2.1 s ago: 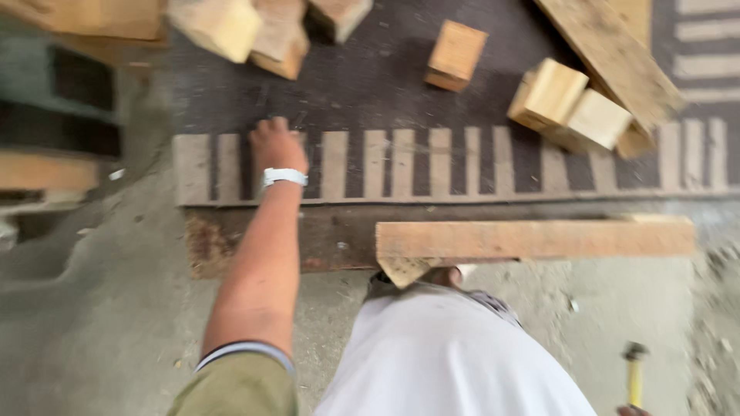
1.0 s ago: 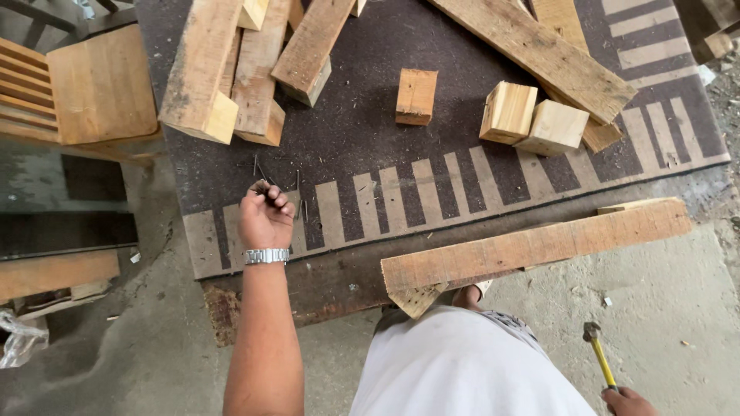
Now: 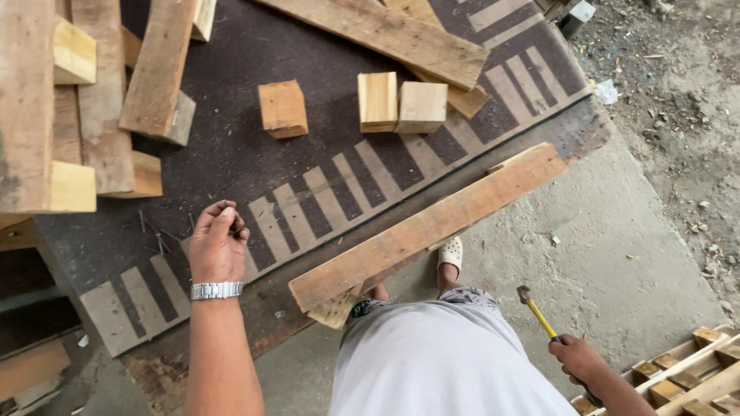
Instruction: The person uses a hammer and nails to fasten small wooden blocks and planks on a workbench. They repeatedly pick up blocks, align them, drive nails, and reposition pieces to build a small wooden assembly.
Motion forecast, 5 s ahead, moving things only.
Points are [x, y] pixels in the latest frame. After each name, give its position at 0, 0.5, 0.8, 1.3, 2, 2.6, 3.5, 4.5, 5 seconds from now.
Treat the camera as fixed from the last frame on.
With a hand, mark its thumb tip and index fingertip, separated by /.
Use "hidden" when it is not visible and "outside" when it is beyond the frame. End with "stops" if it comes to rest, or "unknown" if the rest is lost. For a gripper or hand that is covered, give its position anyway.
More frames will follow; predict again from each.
claw hammer with yellow and black handle: [547, 327] [582, 289] [599, 196] [535, 104] [565, 114] stops
narrow reddish-brown plank: [430, 228] [430, 228] [430, 228] [419, 216] [243, 111] [302, 2] [288, 81] stops
wide pale plank with a split end: [376, 29] [376, 29] [376, 29] [376, 29] outside [500, 69] [422, 231] [504, 105] [501, 175]
bunch of nails: [235, 228] [312, 204] [348, 224] hidden hidden hidden hidden hidden hidden
left hand: [229, 207]/[228, 204] [307, 191]/[313, 190] [370, 227]/[350, 216] [380, 270]/[351, 234] [271, 165]/[240, 173] [296, 14]/[294, 25] [271, 313]/[270, 309] [498, 278]/[492, 245] [339, 323]/[296, 290]
right hand: [542, 341]/[544, 345] [587, 302]/[589, 304] [613, 219]/[616, 208] [525, 103]/[526, 73] [564, 48]/[502, 74] [657, 156]/[568, 176] [548, 182]/[501, 142] unknown

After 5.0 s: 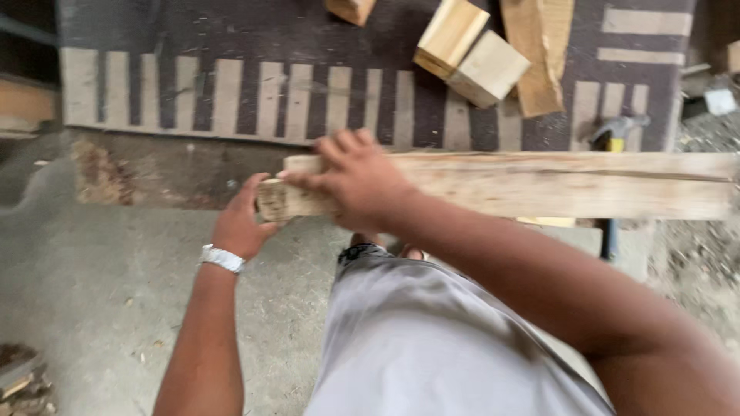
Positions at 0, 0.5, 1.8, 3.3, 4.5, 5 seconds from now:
claw hammer with yellow and black handle: [615, 146] [615, 146] [615, 146] [615, 146] [615, 146] [592, 177]
wide pale plank with a split end: [509, 185] [440, 191] [428, 196] [448, 195] [475, 197] [466, 206]
pale yellow stamped wooden block: [546, 221] hidden [546, 196] [523, 189] [512, 186] [510, 185]
left hand: [283, 225]/[263, 172] [322, 222]/[304, 160] [489, 224]/[510, 159] [484, 212]/[501, 150] [475, 211]/[496, 147] [450, 129]/[454, 129]
right hand: [320, 208]/[281, 181] [456, 222]/[455, 164] [516, 214]/[543, 167] [506, 214]/[526, 162] [504, 208]/[522, 158] [553, 204]/[582, 180]

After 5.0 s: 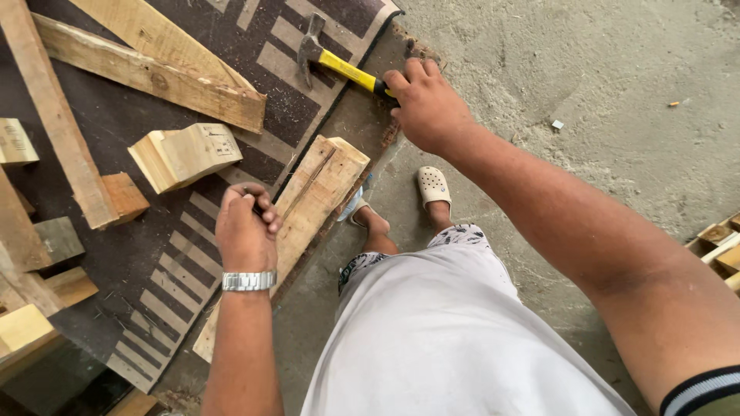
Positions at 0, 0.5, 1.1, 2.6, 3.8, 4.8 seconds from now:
claw hammer with yellow and black handle: [370, 83] [407, 109] [433, 180] [442, 196] [447, 183] [459, 162]
bunch of nails: [258, 208] [304, 205] hidden hidden hidden hidden
left hand: [250, 195]/[255, 189] [298, 190]/[302, 183] [354, 157]/[353, 152] [353, 190]/[304, 161] [355, 197]/[311, 167] [376, 189]/[326, 154]
right hand: [397, 116]/[389, 75] [441, 153]/[440, 126] [469, 212]/[471, 187] [461, 213]/[456, 224] [461, 207]/[463, 219] [502, 209]/[505, 200]

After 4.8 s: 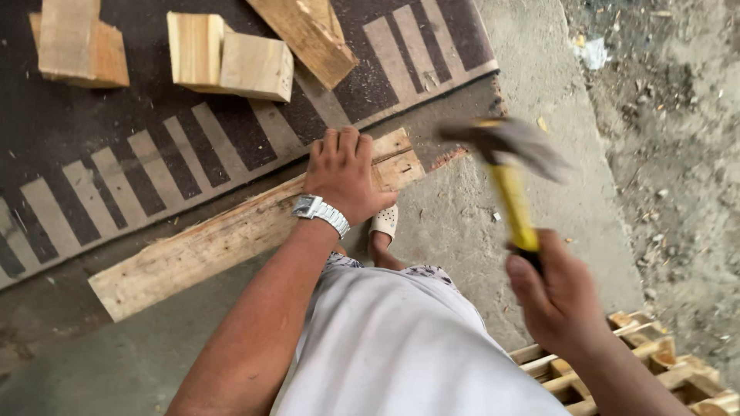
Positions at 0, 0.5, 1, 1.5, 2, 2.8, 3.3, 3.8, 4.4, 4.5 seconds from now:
claw hammer with yellow and black handle: [515, 214] [687, 287] [654, 270] [469, 215] [662, 252] [459, 212] [403, 198] [442, 202] stops
bunch of nails: hidden hidden hidden hidden hidden hidden hidden [315, 158] [332, 172] [331, 169]
left hand: [393, 198]/[364, 142] [395, 200]/[368, 144] [394, 200]/[368, 145] [398, 200]/[371, 141] [400, 200]/[373, 143] [388, 198]/[363, 145] [359, 119]/[331, 94] [304, 134]/[313, 131] [330, 171]/[334, 153] [334, 171]/[339, 151]
right hand: [518, 267]/[517, 260] [593, 296]/[566, 284] [542, 258]/[533, 253] [495, 262]/[506, 270] [530, 254]/[525, 250] [479, 244]/[489, 244] [420, 232]/[431, 228] [448, 231]/[457, 225] [452, 234]/[463, 237] [451, 235]/[462, 238]

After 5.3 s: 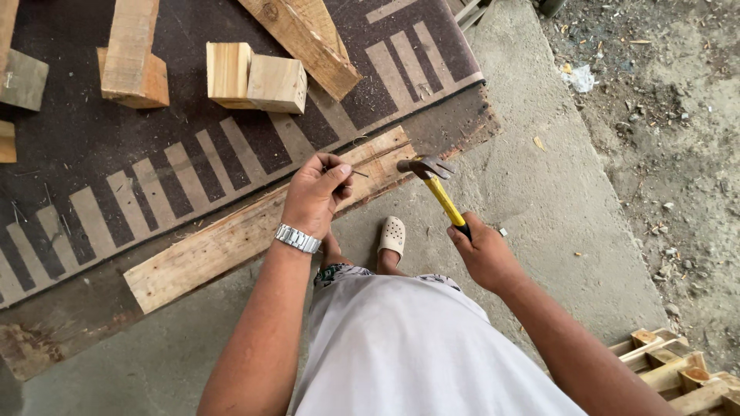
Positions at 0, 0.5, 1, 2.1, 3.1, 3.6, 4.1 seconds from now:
claw hammer with yellow and black handle: [446, 205] [440, 134] [383, 114] [398, 79] [437, 205] [438, 203] [466, 187]
bunch of nails: [349, 174] hidden hidden hidden [329, 184] [338, 173] [339, 164]
left hand: [345, 168]/[340, 164] [324, 161]/[335, 168] [375, 199]/[331, 153] [379, 199]/[340, 151] [327, 170]/[335, 174] [339, 159]/[346, 163] [337, 166]/[345, 157]
right hand: [450, 231]/[461, 237] [462, 180]/[465, 155] [425, 131]/[399, 111] [437, 117]/[426, 86] [456, 236]/[450, 208] [454, 236]/[451, 208] [465, 231]/[470, 199]

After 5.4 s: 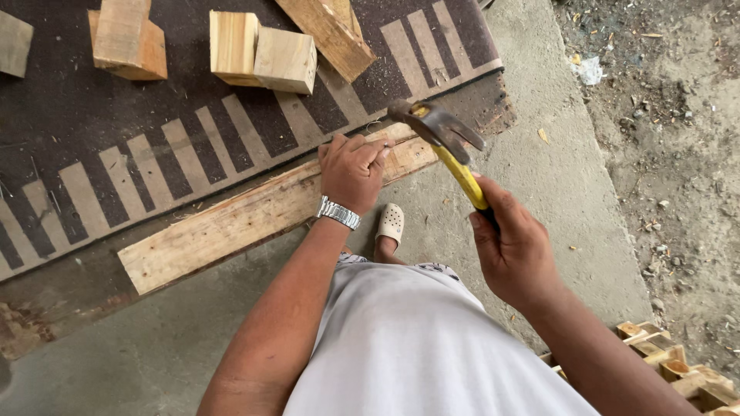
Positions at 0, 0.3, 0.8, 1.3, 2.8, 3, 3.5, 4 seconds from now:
claw hammer with yellow and black handle: [462, 179] [451, 176] [585, 179] [630, 202] [448, 174] [443, 171] [427, 252] [374, 237]
left hand: [387, 152]/[388, 148] [386, 154]/[389, 147] [324, 140]/[325, 139] [329, 142]/[329, 139] [325, 131]/[329, 122] [285, 117]/[293, 106] [124, 258]/[135, 250] [175, 238]/[179, 238]
right hand: [473, 215]/[476, 179] [467, 211]/[467, 175] [531, 224]/[533, 205] [508, 210]/[508, 197] [467, 204]/[480, 202] [453, 208]/[464, 206] [426, 284]/[437, 290] [386, 269]/[395, 263]

